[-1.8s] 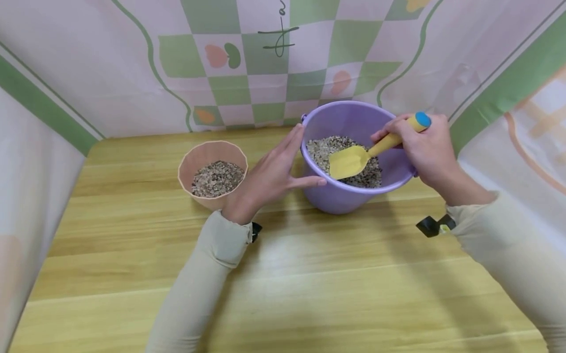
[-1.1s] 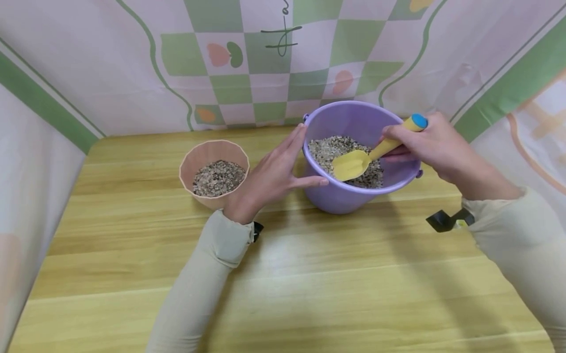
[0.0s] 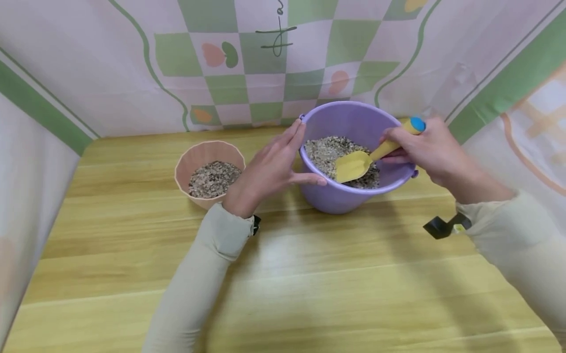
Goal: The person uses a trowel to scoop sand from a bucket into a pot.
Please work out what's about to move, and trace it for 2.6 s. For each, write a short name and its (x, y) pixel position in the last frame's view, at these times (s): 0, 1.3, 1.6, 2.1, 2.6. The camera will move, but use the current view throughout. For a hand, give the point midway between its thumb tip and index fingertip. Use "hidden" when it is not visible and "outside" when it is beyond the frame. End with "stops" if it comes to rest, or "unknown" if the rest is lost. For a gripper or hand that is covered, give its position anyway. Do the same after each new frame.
yellow trowel with blue handle tip: (375, 155) (365, 155) (365, 154) (359, 154) (357, 153)
right hand: (390, 139) (378, 137) (378, 135) stops

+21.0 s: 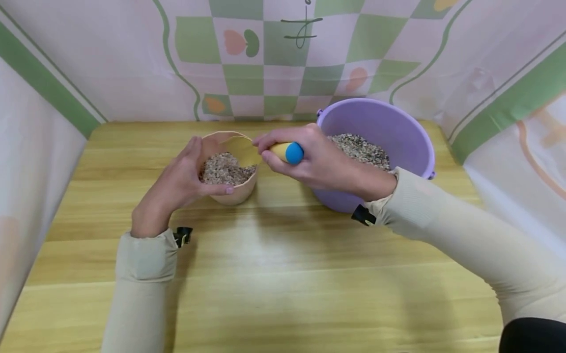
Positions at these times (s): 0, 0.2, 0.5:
yellow trowel with blue handle tip: (262, 152) (265, 147) (275, 145)
right hand: (272, 155) (278, 150) (292, 143)

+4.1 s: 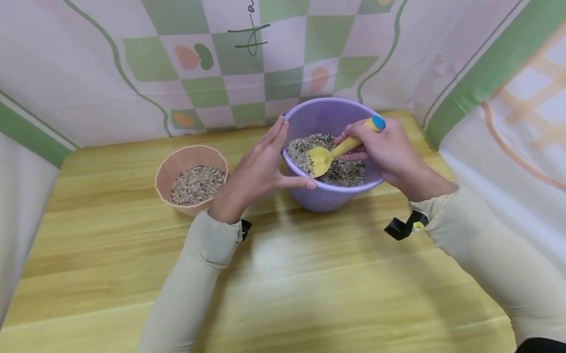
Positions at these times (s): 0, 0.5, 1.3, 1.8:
yellow trowel with blue handle tip: (340, 150) (338, 147) (346, 143) (358, 139)
right hand: (352, 132) (356, 129) (372, 125) (392, 121)

